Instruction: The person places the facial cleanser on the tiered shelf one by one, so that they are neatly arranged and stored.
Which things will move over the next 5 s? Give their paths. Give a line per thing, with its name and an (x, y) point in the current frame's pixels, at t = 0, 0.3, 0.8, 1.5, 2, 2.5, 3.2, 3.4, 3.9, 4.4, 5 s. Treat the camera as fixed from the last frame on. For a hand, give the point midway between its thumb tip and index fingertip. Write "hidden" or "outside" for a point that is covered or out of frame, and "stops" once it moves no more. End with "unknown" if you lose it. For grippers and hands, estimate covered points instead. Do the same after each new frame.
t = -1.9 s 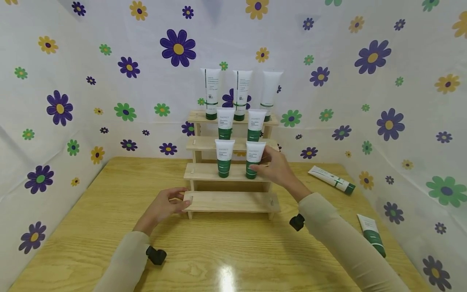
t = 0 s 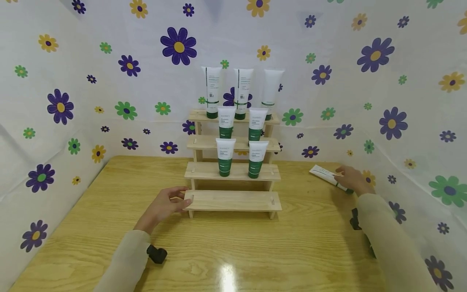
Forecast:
tall white cleanser tube with green cap: (331, 178) (330, 178) (328, 179) (319, 170) (316, 161) (298, 158) (261, 177) (250, 180) (229, 183) (224, 184) (223, 184)
right hand: (335, 173) (338, 176) (334, 184) (321, 177) (313, 166) (295, 164) (261, 182) (250, 185) (232, 190) (227, 190) (226, 190)

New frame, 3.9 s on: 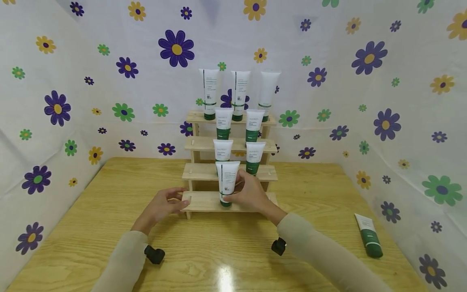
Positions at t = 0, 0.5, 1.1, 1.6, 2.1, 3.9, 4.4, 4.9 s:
short white and green cleanser tube: (369, 234) (369, 234) (369, 234) (369, 234) (369, 234) (369, 234) (366, 234) (358, 230)
right hand: (229, 190) (225, 191) (223, 191) (223, 191) (223, 192) (366, 221) (365, 228) (355, 225)

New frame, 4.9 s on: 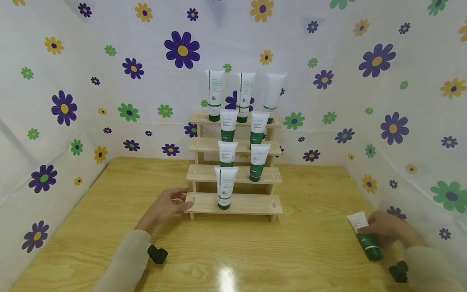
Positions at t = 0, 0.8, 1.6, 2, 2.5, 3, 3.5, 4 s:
short white and green cleanser tube: (365, 235) (323, 200) (286, 191) (275, 191) (264, 192) (258, 194) stops
right hand: (360, 230) (320, 196) (285, 187) (274, 187) (265, 188) (259, 189) stops

